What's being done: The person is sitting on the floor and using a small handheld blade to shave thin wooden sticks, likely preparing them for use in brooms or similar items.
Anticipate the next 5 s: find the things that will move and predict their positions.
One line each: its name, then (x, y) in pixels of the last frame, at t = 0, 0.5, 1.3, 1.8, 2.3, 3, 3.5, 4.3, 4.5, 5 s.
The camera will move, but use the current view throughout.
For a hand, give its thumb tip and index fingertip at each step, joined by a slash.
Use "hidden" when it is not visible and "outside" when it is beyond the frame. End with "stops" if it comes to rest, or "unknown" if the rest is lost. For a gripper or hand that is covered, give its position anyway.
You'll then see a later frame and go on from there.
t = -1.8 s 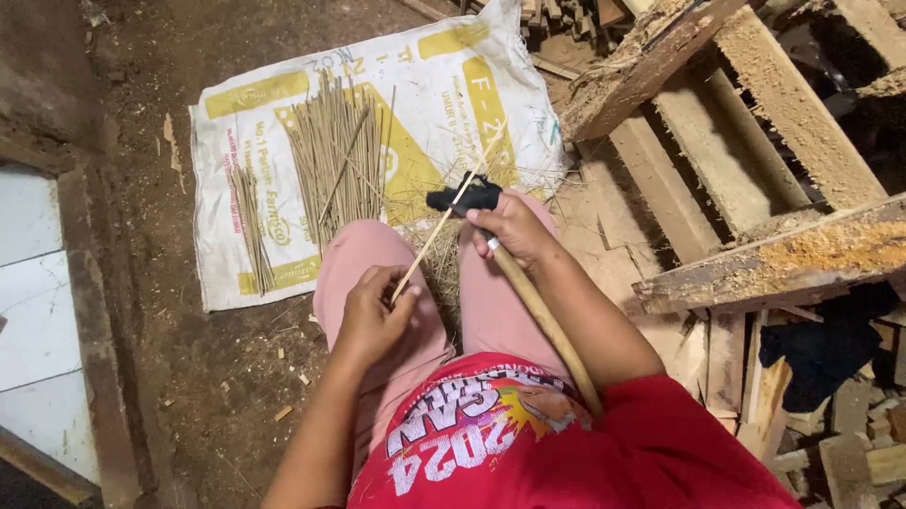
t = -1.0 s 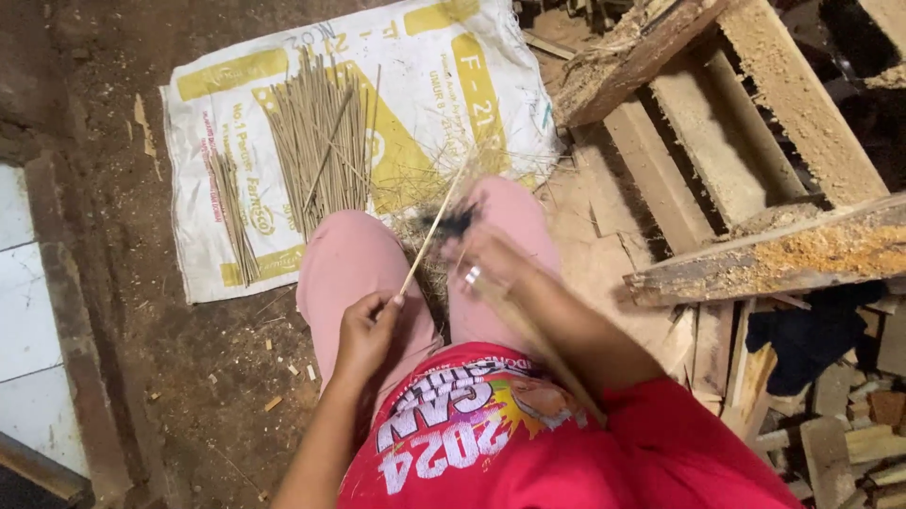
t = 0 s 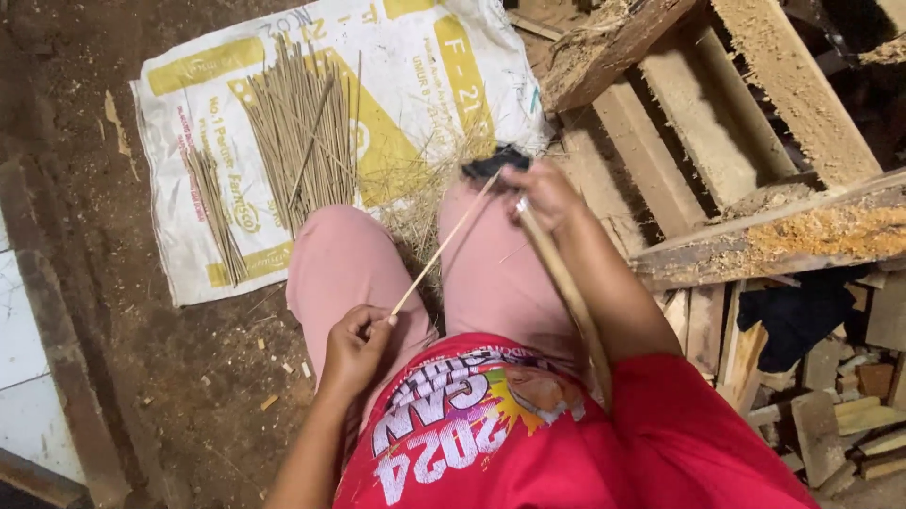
knife with long wooden handle: (559, 274) (516, 328) (526, 313) (509, 321) (505, 332) (532, 305) (513, 313) (543, 295) (504, 323) (540, 294)
thin wooden stick: (444, 243) (446, 227) (450, 229) (451, 226) (453, 228) (447, 234) (449, 226) (440, 238) (443, 225) (438, 243)
left hand: (392, 324)/(395, 322) (406, 305)/(414, 306) (404, 305)/(410, 306) (405, 297)/(408, 298) (407, 297)/(411, 296) (399, 303)/(400, 301) (402, 294)/(401, 293) (392, 304)/(391, 301) (396, 294)/(396, 293) (388, 315)/(388, 308)
right hand: (503, 168)/(505, 169) (438, 247)/(438, 241) (448, 240)/(447, 234) (438, 250)/(434, 246) (433, 268)/(430, 264) (456, 227)/(453, 225) (441, 243)/(436, 237) (469, 211)/(455, 199) (434, 259)/(427, 251) (474, 191)/(468, 187)

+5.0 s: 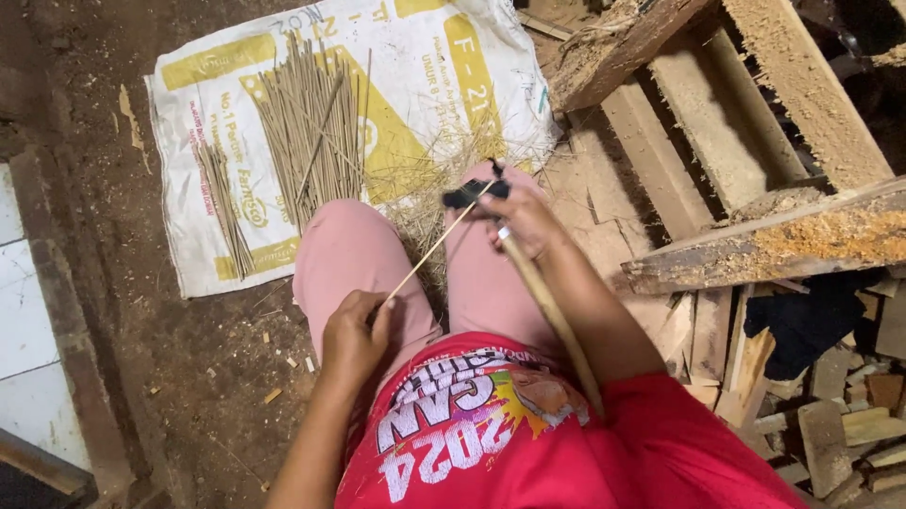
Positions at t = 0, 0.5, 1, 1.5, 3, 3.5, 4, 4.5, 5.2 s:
knife with long wooden handle: (542, 294) (506, 325) (546, 295) (506, 308) (507, 318) (530, 303) (539, 292) (548, 282) (499, 333)
thin wooden stick: (440, 240) (432, 249) (188, 301) (293, 305) (437, 236) (440, 243) (440, 246) (439, 249) (440, 234)
left hand: (388, 312)/(389, 304) (412, 289)/(413, 295) (193, 312)/(225, 279) (341, 265)/(346, 257) (403, 299)/(405, 303) (407, 303)/(410, 309) (405, 306)/(410, 310) (408, 308)/(413, 316) (406, 299)/(415, 290)
right hand: (478, 189)/(473, 185) (432, 260)/(435, 255) (492, 203)/(491, 195) (441, 217)/(434, 221) (438, 247)/(443, 245) (457, 215)/(460, 209) (469, 198)/(467, 189) (492, 178)/(491, 174) (427, 276)/(424, 273)

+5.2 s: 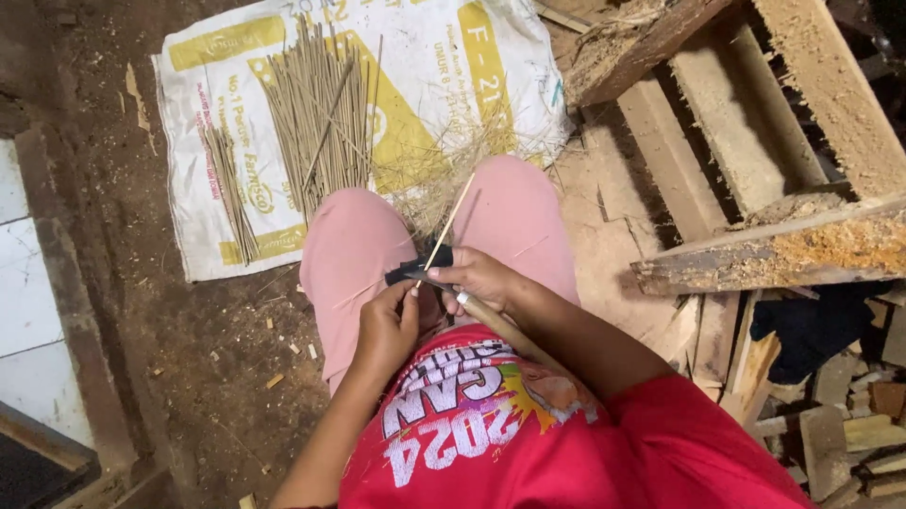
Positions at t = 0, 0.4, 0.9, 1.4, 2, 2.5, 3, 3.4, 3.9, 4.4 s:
knife with long wooden handle: (504, 331) (554, 280) (543, 278) (544, 279) (508, 320) (514, 316) (526, 301) (536, 299) (505, 322) (547, 270)
thin wooden stick: (446, 230) (443, 236) (439, 235) (443, 237) (426, 242) (429, 250) (440, 245) (446, 235) (437, 212) (422, 243)
left hand: (411, 295)/(420, 287) (407, 301)/(418, 291) (405, 300)/(420, 286) (409, 299)/(427, 289) (410, 284)/(413, 277) (415, 292)/(423, 297) (423, 294)/(430, 307) (414, 292)/(417, 289) (399, 288)/(401, 287) (355, 336)/(363, 332)
right hand: (433, 273)/(429, 269) (498, 165)/(500, 170) (485, 165)/(485, 165) (482, 171)/(480, 172) (432, 250)/(437, 252) (432, 247)/(437, 246) (455, 224)/(456, 220) (460, 210)/(464, 204) (427, 258)/(422, 252) (487, 179)/(479, 173)

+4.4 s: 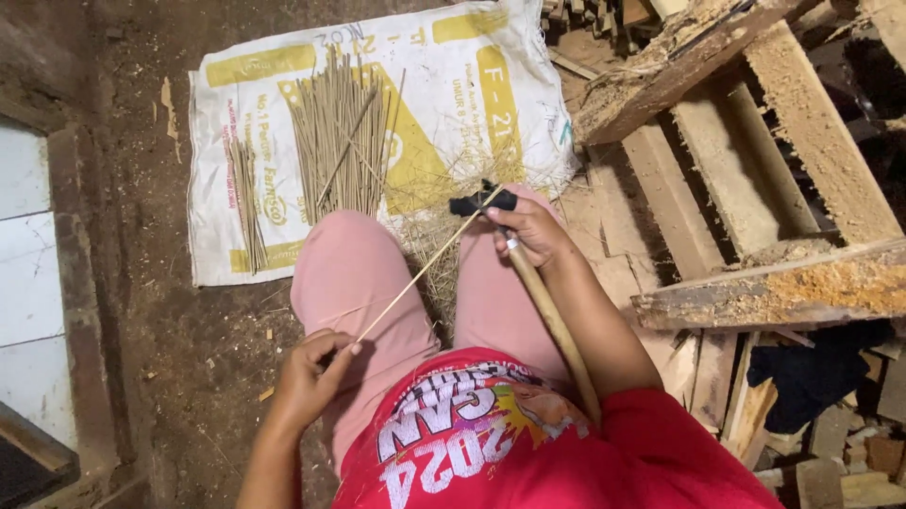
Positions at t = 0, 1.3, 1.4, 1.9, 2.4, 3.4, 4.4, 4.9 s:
knife with long wooden handle: (545, 303) (358, 278) (362, 279) (423, 258) (577, 217) (519, 262) (495, 376) (490, 399)
thin wooden stick: (428, 264) (252, 219) (253, 216) hidden hidden hidden hidden hidden
thin wooden stick: hidden hidden hidden hidden hidden (331, 165) (431, 256) (442, 255)
left hand: (353, 349)/(361, 345) (265, 281)/(268, 282) (266, 274)/(268, 276) (253, 236)/(236, 231) (461, 248)/(443, 203) (331, 195)/(334, 204) (379, 337)/(377, 332) (394, 342)/(394, 338)
right hand: (494, 211)/(488, 205) (301, 237)/(303, 237) (301, 239)/(305, 239) (360, 193)/(366, 196) (560, 118)/(554, 124) (482, 173)/(475, 173) (418, 291)/(414, 279) (401, 325)/(404, 325)

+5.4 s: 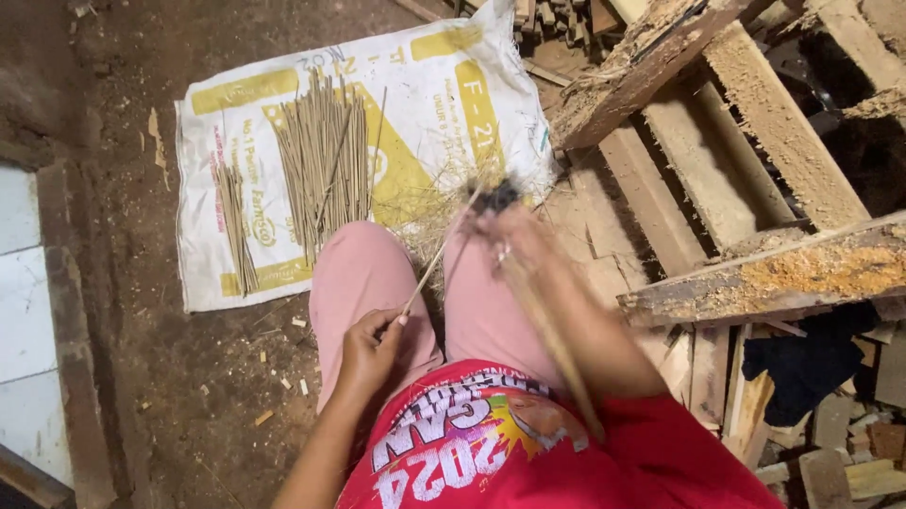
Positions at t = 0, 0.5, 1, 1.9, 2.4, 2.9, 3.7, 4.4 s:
knife with long wooden handle: (539, 318) (571, 264) (571, 273) (498, 357) (531, 319) (556, 296) (554, 302) (548, 308)
left hand: (402, 325)/(407, 317) (400, 324)/(408, 322) (407, 330)/(416, 336) (407, 325)/(412, 324) (405, 325)/(406, 320) (401, 335)/(409, 338) (399, 320)/(400, 318) (407, 326)/(405, 315)
right hand: (464, 216)/(477, 225) (548, 147)/(549, 146) (513, 162)/(516, 161) (430, 295)/(424, 286) (472, 232)/(469, 229) (486, 203)/(490, 199) (501, 204)/(501, 200) (493, 213)/(491, 211)

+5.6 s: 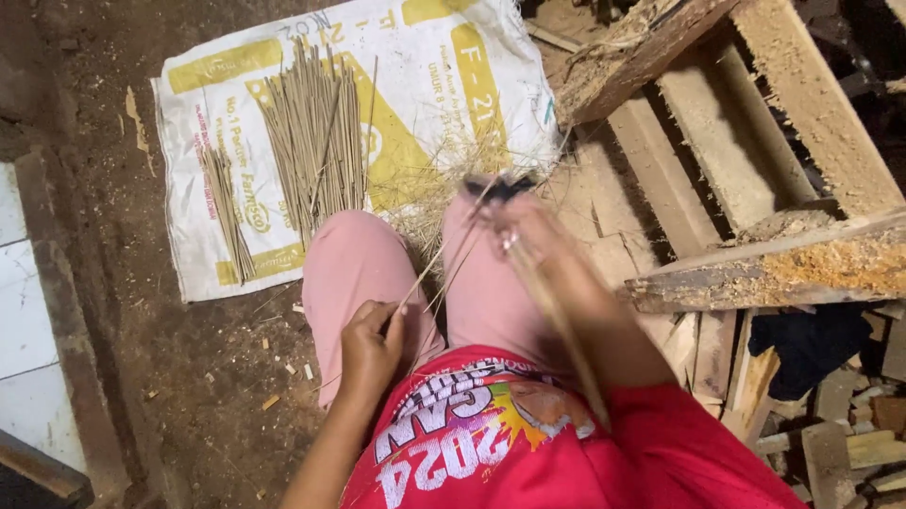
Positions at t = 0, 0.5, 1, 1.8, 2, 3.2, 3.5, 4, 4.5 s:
knife with long wooden handle: (551, 307) (536, 310) (533, 309) (523, 311) (511, 329) (551, 307) (544, 315) (510, 320) (537, 307)
thin wooden stick: (444, 246) (441, 248) (438, 245) (426, 266) (428, 265) (431, 290) (224, 265) (346, 305) (432, 245)
left hand: (402, 314)/(404, 311) (402, 309)/(402, 304) (399, 301)/(398, 298) (406, 306)/(407, 303) (412, 304)/(415, 303) (414, 317)/(425, 329) (241, 279)/(274, 258) (368, 281)/(375, 282) (391, 310)/(388, 290)
right hand: (490, 209)/(510, 208) (457, 225)/(458, 208) (456, 224)/(456, 214) (454, 230)/(453, 224) (435, 264)/(432, 256) (496, 202)/(498, 192) (493, 229)/(495, 225) (449, 240)/(444, 235) (480, 218)/(475, 215)

